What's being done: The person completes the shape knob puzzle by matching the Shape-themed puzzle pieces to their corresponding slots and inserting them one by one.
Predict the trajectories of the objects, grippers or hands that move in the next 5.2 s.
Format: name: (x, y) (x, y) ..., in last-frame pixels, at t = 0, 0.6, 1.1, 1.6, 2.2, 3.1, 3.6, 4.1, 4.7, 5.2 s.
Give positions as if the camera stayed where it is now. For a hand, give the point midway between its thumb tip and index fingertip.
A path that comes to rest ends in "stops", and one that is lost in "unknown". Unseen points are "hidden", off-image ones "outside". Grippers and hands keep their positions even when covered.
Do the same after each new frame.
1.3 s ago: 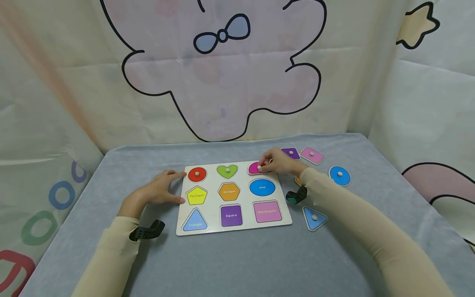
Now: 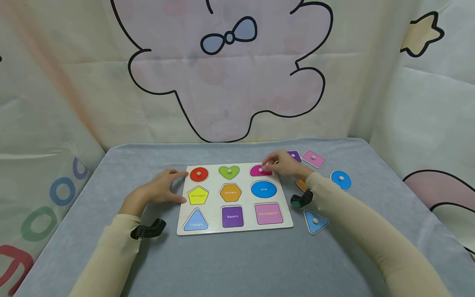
yellow pentagon puzzle piece: hidden (284, 170) (285, 169) (285, 169) (285, 169) (284, 166) (280, 165) (270, 167) (258, 174) (249, 179)
right hand: (266, 167) (283, 164) (290, 169) (289, 169) (290, 168) (289, 166) (284, 165) (275, 168) (262, 175) (253, 180)

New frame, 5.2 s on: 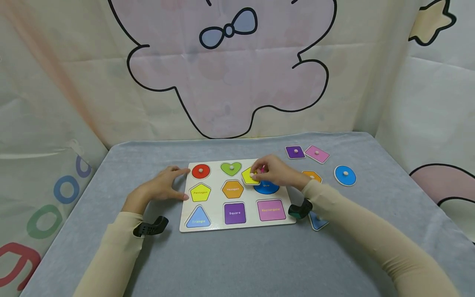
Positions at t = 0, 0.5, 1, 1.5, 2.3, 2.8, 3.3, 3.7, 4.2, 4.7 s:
yellow pentagon puzzle piece: (251, 176) (241, 181) (231, 186) (218, 191) (201, 192) stops
right hand: (255, 176) (245, 183) (233, 187) (220, 192) (204, 193) (201, 194) (201, 195) (201, 196) (199, 192) (211, 184)

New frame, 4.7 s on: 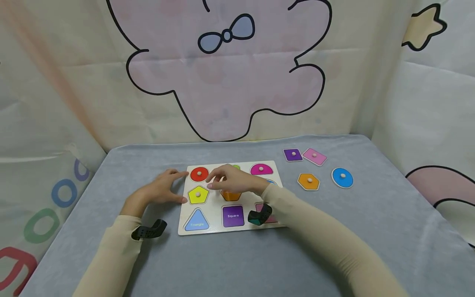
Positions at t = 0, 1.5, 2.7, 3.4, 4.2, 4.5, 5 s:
orange hexagon puzzle piece: (309, 181) (309, 181) (309, 181) (307, 173) (307, 161) stops
right hand: (209, 187) (292, 160) (314, 181) (312, 173) (312, 161) stops

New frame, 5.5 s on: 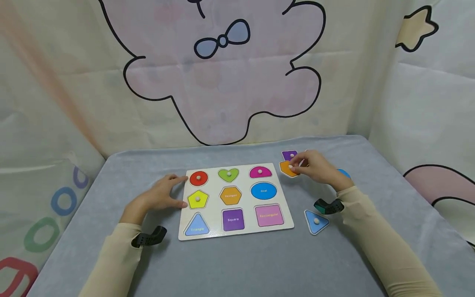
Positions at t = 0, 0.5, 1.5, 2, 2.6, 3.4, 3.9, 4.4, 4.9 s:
orange hexagon puzzle piece: (289, 168) (273, 177) (241, 188) (231, 193) stops
right hand: (294, 169) (277, 176) (244, 189) (234, 193) (233, 195) (232, 195) (232, 195) (231, 193) (240, 184)

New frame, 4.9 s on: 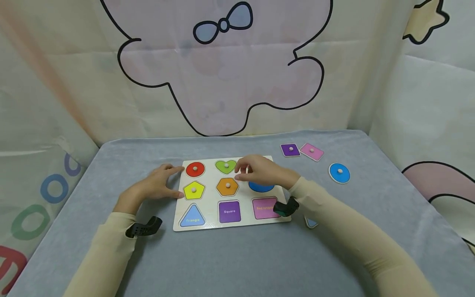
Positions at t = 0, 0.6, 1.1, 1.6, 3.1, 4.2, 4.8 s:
blue oval puzzle piece: (339, 172) (339, 172) (339, 172) (339, 172) (340, 172) (324, 158) (311, 162)
right hand: (238, 177) (268, 169) (294, 159) (313, 153) (346, 174) (329, 160) (316, 164)

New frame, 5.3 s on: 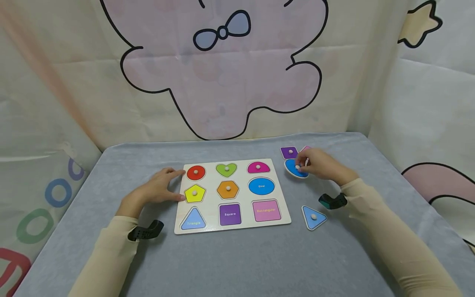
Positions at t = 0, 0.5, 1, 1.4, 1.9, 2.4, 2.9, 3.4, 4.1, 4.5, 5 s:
blue oval puzzle piece: (296, 168) (280, 174) (266, 180) (262, 183) stops
right hand: (302, 169) (285, 176) (271, 182) (265, 185) stops

